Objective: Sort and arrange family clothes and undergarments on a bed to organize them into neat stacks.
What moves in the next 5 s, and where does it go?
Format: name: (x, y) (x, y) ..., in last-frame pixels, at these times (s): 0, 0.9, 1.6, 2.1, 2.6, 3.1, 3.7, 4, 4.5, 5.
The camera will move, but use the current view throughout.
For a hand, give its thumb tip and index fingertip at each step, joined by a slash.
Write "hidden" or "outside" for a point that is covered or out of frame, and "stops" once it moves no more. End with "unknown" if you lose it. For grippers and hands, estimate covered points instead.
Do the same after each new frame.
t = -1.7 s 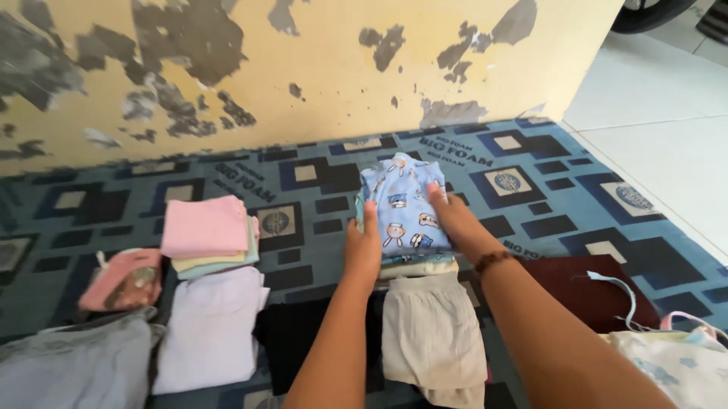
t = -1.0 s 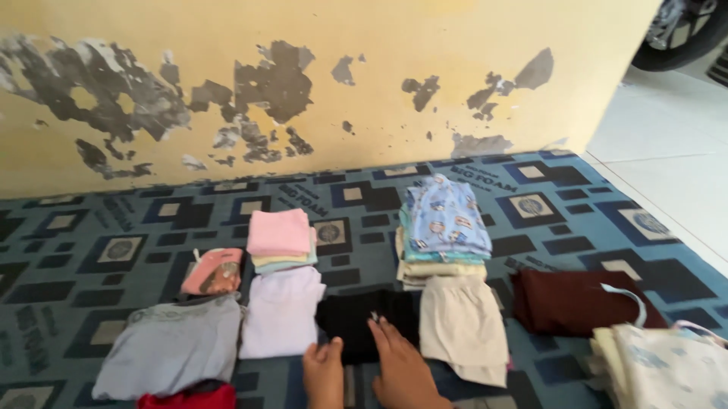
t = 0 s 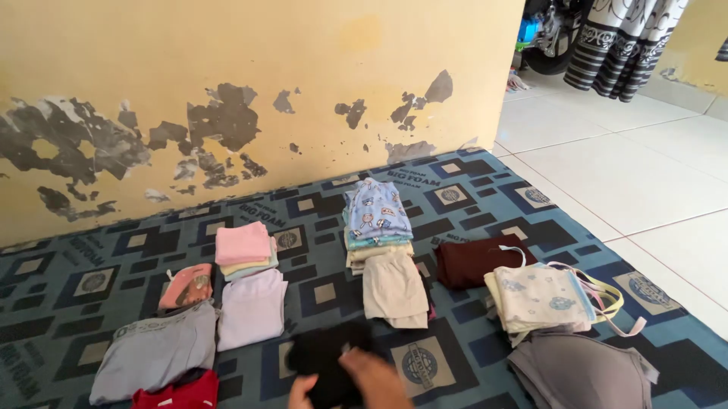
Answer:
black garment with white logo: (330, 357) (467, 260) (477, 256) stops
stack topped with beige shorts: (395, 289) (395, 289) (395, 290) (388, 302) (431, 354) (481, 377) (480, 372) (480, 372) (480, 372) hidden
stack of white printed baby cloths with ties: (544, 299) (544, 299) (544, 299) (544, 299) (544, 299) (544, 299) (544, 299) (533, 308) (443, 312) (379, 291)
left hand: (322, 368)/(337, 349) (452, 271)/(438, 265) (379, 281)/(350, 266) (379, 298)/(381, 308) (420, 344)/(417, 354) (467, 370)/(454, 389) (464, 324)/(427, 328) (478, 283)/(469, 301) (407, 307)/(422, 322) (345, 290)/(354, 309)
right hand: (357, 401)/(344, 359) (506, 275)/(481, 263) (408, 272)/(423, 257) (404, 291)/(412, 299) (452, 347)/(459, 349) (505, 373)/(523, 380) (566, 288)/(588, 288) (530, 289)/(538, 313) (439, 296)/(458, 320) (368, 283)/(388, 284)

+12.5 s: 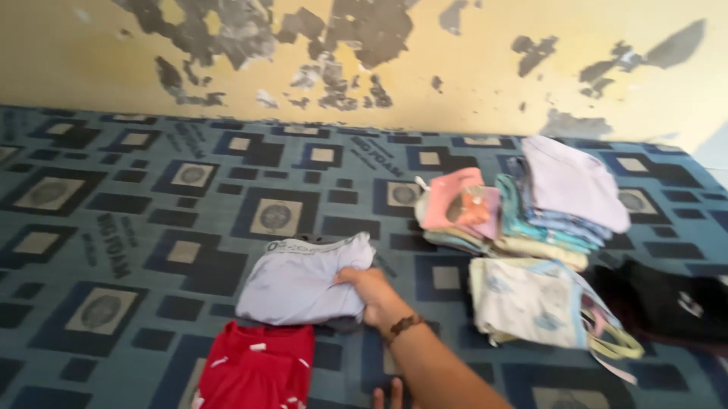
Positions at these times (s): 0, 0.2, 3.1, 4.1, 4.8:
black garment with white logo: (676, 302) (676, 302) (669, 291) outside outside
folded gray boxer briefs: (307, 282) (382, 297) hidden outside outside
folded maroon garment: (682, 340) (682, 340) (694, 344) outside outside
right hand: (337, 278)/(333, 271) (387, 271)/(379, 257) (699, 309)/(672, 295) outside outside/(622, 382)

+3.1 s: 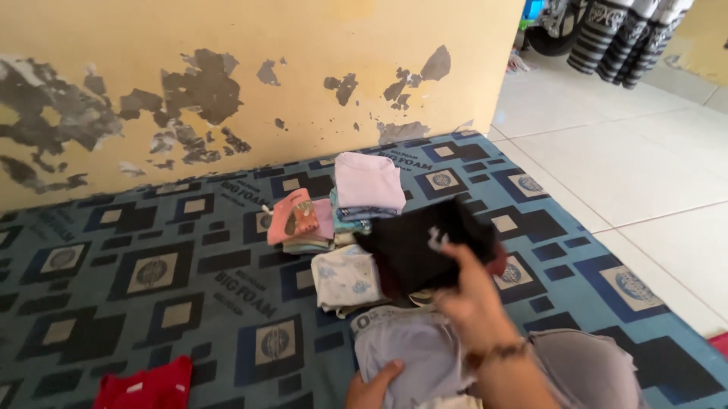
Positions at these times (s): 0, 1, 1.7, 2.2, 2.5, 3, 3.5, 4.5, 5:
black garment with white logo: (428, 242) (400, 377) (410, 368) (411, 374) stops
folded maroon garment: (444, 273) (472, 358) stops
red garment with white piping: (144, 387) (144, 387) (144, 387) outside (184, 324) (376, 173) (363, 193) (368, 181) (368, 181)
right hand: (446, 248)/(439, 244) (403, 368)/(419, 330) (355, 349)/(379, 313) outside (226, 320)/(228, 314) (400, 173)/(400, 179) (385, 194)/(389, 201) (439, 335)/(444, 318) (442, 340)/(447, 325)

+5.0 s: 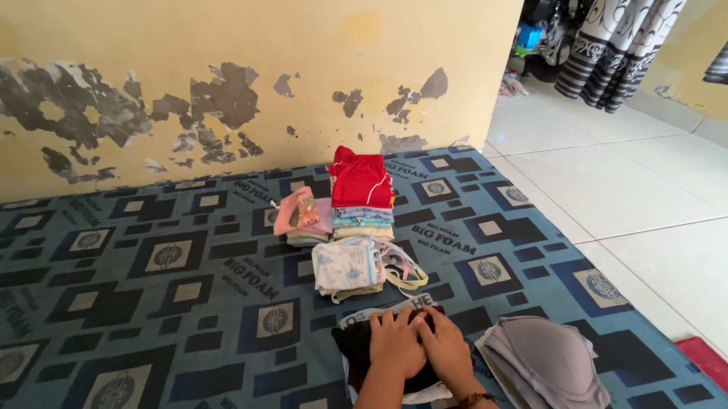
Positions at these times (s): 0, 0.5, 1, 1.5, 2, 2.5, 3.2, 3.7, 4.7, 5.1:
black garment with white logo: (381, 347) (397, 357) (369, 370) (273, 342) (237, 298) (251, 273) (261, 268) stops
stack topped with beige shorts: (427, 393) (427, 402) outside (284, 397) hidden hidden hidden hidden hidden hidden
folded gray boxer briefs: (389, 310) (395, 314) (373, 322) (321, 311) (284, 281) (295, 270) (303, 269) stops
folded maroon garment: (432, 314) (428, 321) (404, 344) (317, 357) (276, 319) (271, 305) (281, 307) stops
stack of gray bras: (544, 361) (544, 361) (544, 361) (544, 361) (544, 361) (544, 361) (544, 361) (541, 361) (390, 348) (338, 350)
left hand: (425, 336)/(423, 314) (404, 333)/(396, 318) (351, 371)/(313, 389) (255, 344)/(232, 363) (242, 317)/(241, 314) (223, 293)/(233, 291) (249, 353)/(232, 353) (490, 355)/(456, 331) (360, 368)/(361, 368) (303, 378)/(306, 370)
right hand: (420, 320)/(426, 310) (418, 329)/(441, 306) (393, 339)/(426, 323) (309, 403)/(347, 341) (275, 397)/(307, 330) (291, 366)/(289, 360) (321, 372)/(326, 346) (573, 326)/(619, 332) (399, 335)/(417, 322) (325, 348)/(344, 321)

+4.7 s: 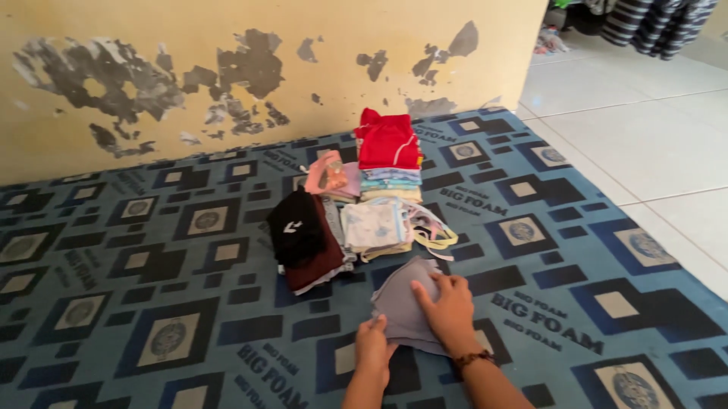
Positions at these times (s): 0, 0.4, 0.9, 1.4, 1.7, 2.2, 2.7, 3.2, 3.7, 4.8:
stack of gray bras: (412, 304) (364, 305) (365, 298) (364, 291) (363, 290) (365, 289) (359, 275) (359, 274) (365, 294) (376, 289)
left hand: (383, 317)/(384, 318) (330, 325)/(333, 320) (336, 324)/(317, 318) (349, 321)/(320, 307) (351, 321)/(319, 307) (354, 322)/(321, 307) (357, 310)/(321, 295) (366, 310)/(326, 297) (341, 292)/(319, 295) (327, 175)/(318, 170)
right hand: (418, 285)/(435, 274) (348, 295)/(366, 272) (339, 329)/(356, 285) (349, 326)/(359, 283) (351, 325)/(360, 284) (355, 324)/(364, 284) (352, 314)/(359, 270) (359, 314)/(362, 270) (383, 279)/(381, 270) (409, 125)/(418, 125)

